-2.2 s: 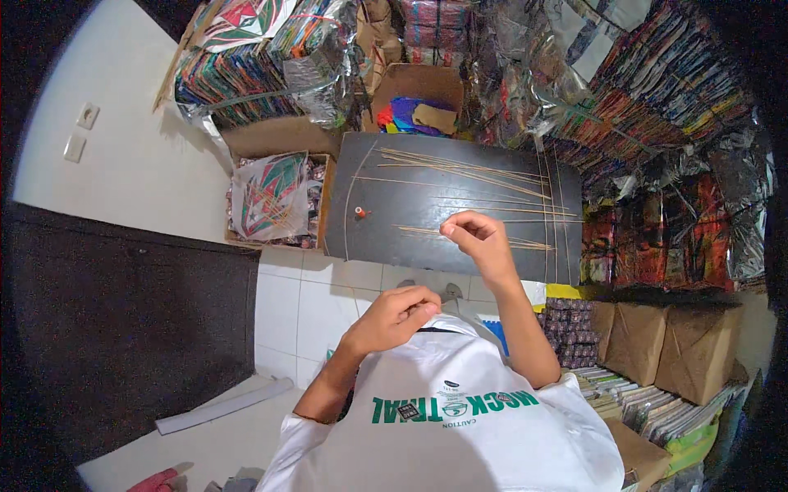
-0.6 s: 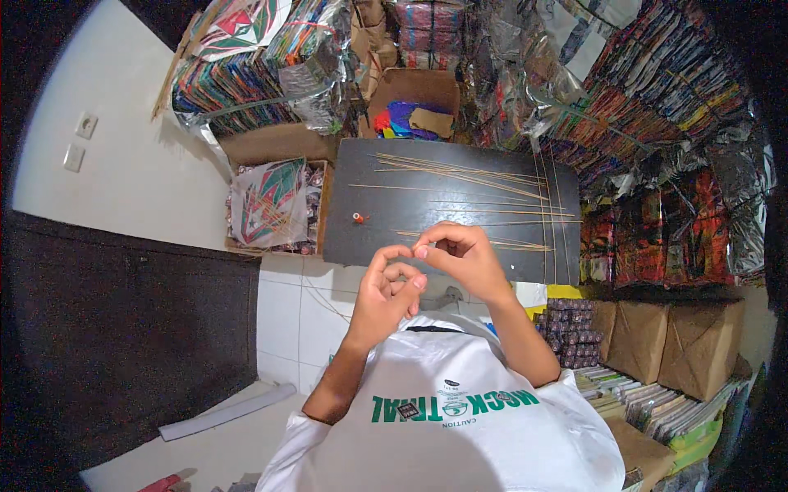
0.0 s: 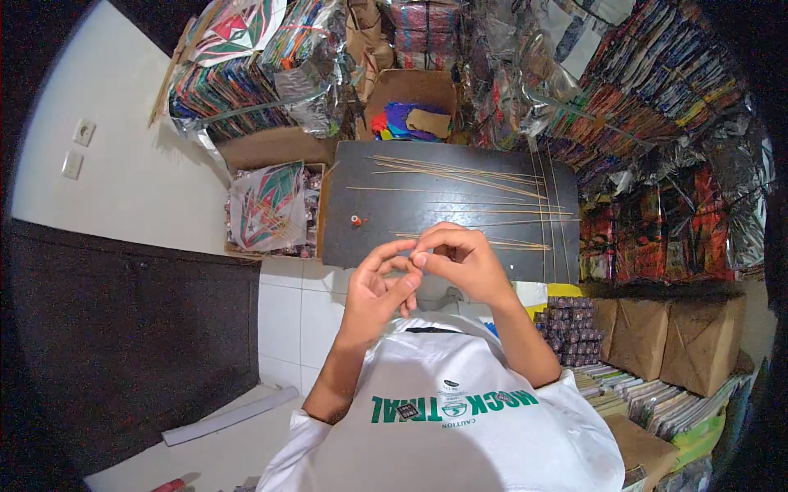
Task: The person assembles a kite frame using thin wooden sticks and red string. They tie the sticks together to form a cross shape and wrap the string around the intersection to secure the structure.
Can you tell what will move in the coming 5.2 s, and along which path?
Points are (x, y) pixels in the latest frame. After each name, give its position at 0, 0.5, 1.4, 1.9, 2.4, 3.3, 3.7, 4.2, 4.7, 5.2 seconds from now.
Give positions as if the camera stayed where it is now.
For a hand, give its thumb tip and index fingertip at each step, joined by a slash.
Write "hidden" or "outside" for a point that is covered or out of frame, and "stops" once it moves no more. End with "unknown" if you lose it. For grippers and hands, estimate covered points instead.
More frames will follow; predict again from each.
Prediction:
cross-shaped wooden kite frame with red string: (303, 278) (304, 278) (317, 261) (314, 262) (311, 268) (308, 274) (318, 264) (310, 268) (324, 259) (319, 249)
left hand: (418, 277)/(411, 243) (408, 271)/(408, 258) (410, 270)/(411, 259) (405, 270)/(404, 259) (407, 274)/(406, 266) (404, 279)/(403, 274) (401, 284)/(399, 277) (399, 277)/(398, 270) (399, 283)/(397, 276) (395, 275)/(393, 265)
right hand: (420, 261)/(415, 255) (422, 268)/(420, 261) (424, 269)/(421, 260) (420, 270)/(417, 261) (424, 272)/(422, 262) (423, 281)/(418, 269) (411, 275)/(409, 272) (417, 283)/(416, 274) (408, 271)/(408, 267) (414, 282)/(415, 278)

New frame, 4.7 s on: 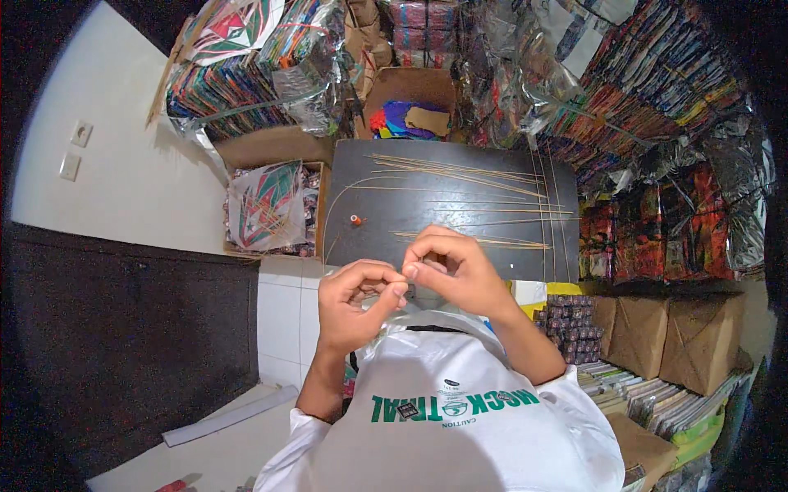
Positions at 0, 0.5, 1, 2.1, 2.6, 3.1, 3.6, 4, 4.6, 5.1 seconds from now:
cross-shaped wooden kite frame with red string: (324, 261) (319, 251) (324, 244) (309, 256) (326, 248) (326, 246) (323, 245) (325, 245) stops
left hand: (400, 285)/(397, 278) (395, 276)/(394, 266) (403, 277)/(399, 271) (417, 284)/(414, 276) (419, 287)/(419, 275) (415, 284)/(415, 276) (406, 278)/(407, 270) (405, 275)/(405, 267) (415, 282)/(414, 274) (418, 292)/(421, 279)
right hand: (409, 272)/(409, 268) (414, 284)/(415, 279) (422, 275)/(422, 273) (426, 273)/(424, 283) (424, 275)/(422, 288) (426, 278)/(426, 287) (424, 275)/(424, 277) (417, 272)/(416, 275) (425, 270)/(419, 275) (425, 282)/(422, 291)

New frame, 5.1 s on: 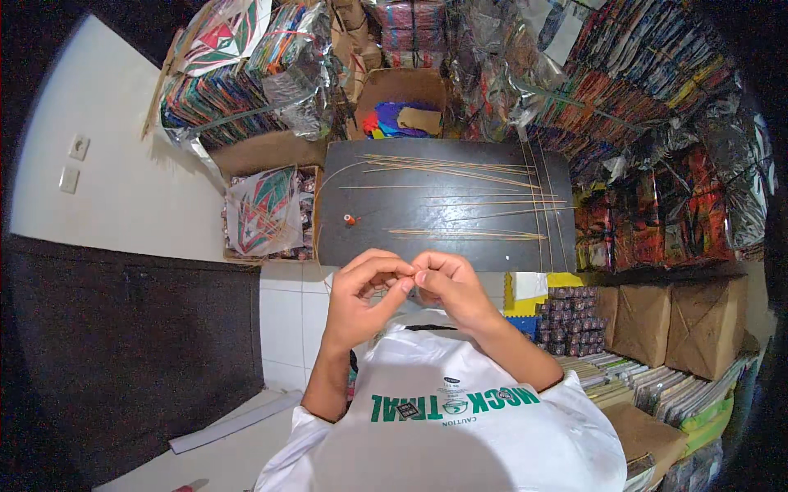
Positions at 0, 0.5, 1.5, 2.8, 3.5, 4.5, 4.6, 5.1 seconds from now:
cross-shaped wooden kite frame with red string: (315, 246) (313, 248) (316, 245) (338, 267) (408, 248) (460, 272) stops
left hand: (408, 283)/(410, 270) (407, 287)/(407, 276) (418, 275)/(429, 255) (317, 267)/(319, 261) (348, 231)/(342, 224) (385, 247)/(339, 227) (385, 249)/(340, 227) (392, 250)/(349, 216)
right hand: (415, 273)/(412, 282) (416, 278)/(415, 286) (428, 270)/(423, 266) (460, 237)/(457, 236) (547, 222)/(547, 211) (551, 256)/(571, 249) (550, 255)/(571, 248) (537, 255)/(573, 231)

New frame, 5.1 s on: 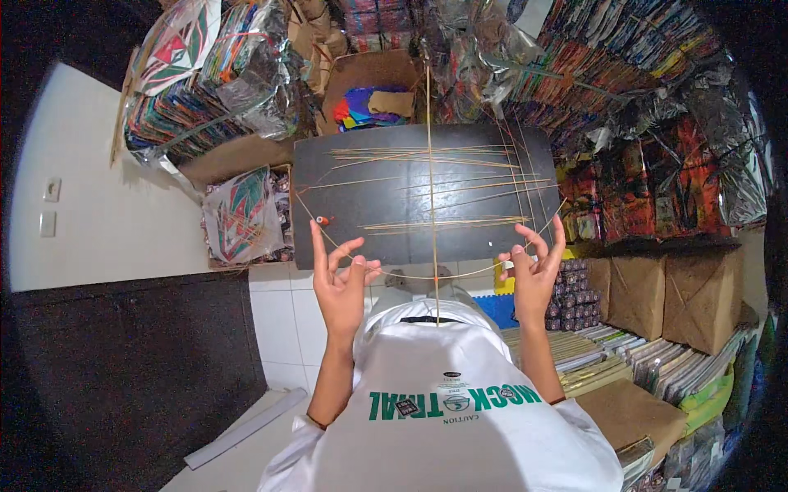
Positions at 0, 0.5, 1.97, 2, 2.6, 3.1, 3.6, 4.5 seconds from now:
cross-shaped wooden kite frame with red string: (436, 276) (438, 274) (437, 283) (437, 283) (440, 279) (456, 270) (475, 266) (478, 260)
left hand: (362, 258)/(314, 226) (369, 254)/(333, 212) (369, 261)/(364, 207) (369, 261)/(362, 207) (368, 260)/(324, 233) (376, 253)/(342, 226) (340, 204)/(341, 191) (353, 237)/(352, 215)
right hand: (518, 247)/(556, 218) (509, 243)/(544, 197) (505, 242)/(509, 185) (504, 242)/(511, 185) (501, 251)/(541, 229) (459, 273)/(458, 260) (477, 268)/(475, 259) (481, 262)/(479, 252)

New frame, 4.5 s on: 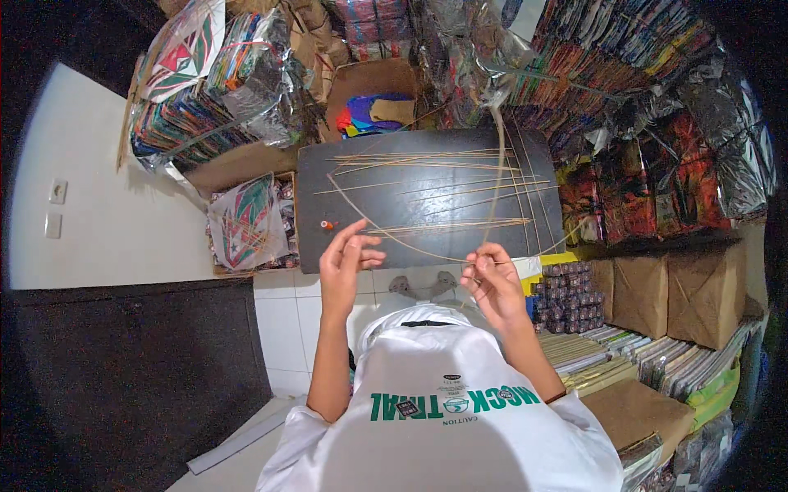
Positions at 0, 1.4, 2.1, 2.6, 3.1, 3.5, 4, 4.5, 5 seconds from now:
cross-shaped wooden kite frame with red string: (480, 258) (432, 275) (428, 280) (428, 282) (428, 282) (426, 281) (424, 270) (430, 268) (435, 276)
left hand: (357, 237)/(356, 217) (378, 267)/(327, 242) (376, 272)/(332, 224) (379, 276)/(337, 224) (375, 280)/(342, 221) (374, 277)/(348, 216) (372, 260)/(325, 225) (375, 259)/(322, 240) (382, 264)/(337, 245)
right hand: (483, 260)/(480, 251) (492, 254)/(525, 229) (482, 259)/(510, 207) (479, 256)/(500, 201) (480, 255)/(493, 201) (478, 255)/(490, 201) (481, 249)/(513, 204) (471, 255)/(507, 230) (484, 259)/(525, 238)

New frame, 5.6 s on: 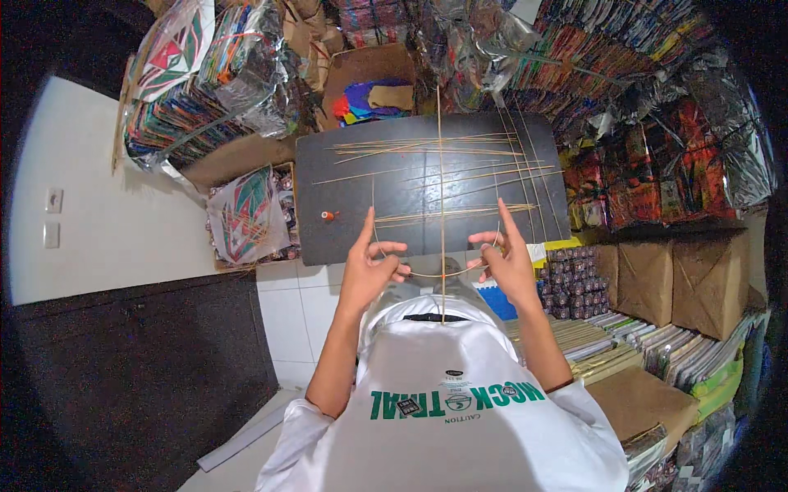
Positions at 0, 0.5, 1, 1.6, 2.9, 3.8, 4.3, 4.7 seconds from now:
cross-shaped wooden kite frame with red string: (443, 273) (442, 275) (442, 277) (440, 276) (440, 251) (433, 273) stops
left hand: (393, 261)/(368, 211) (395, 258)/(378, 201) (398, 261)/(383, 199) (398, 257)/(387, 195) (389, 240)/(345, 218) (368, 182)/(377, 170) (359, 161)/(361, 149) (354, 150)/(356, 140)
right hand: (486, 251)/(504, 202) (482, 250)/(493, 196) (481, 250)/(488, 195) (480, 250)/(483, 194) (483, 234)/(522, 208) (436, 275)/(428, 267) (433, 279)/(423, 272) unknown

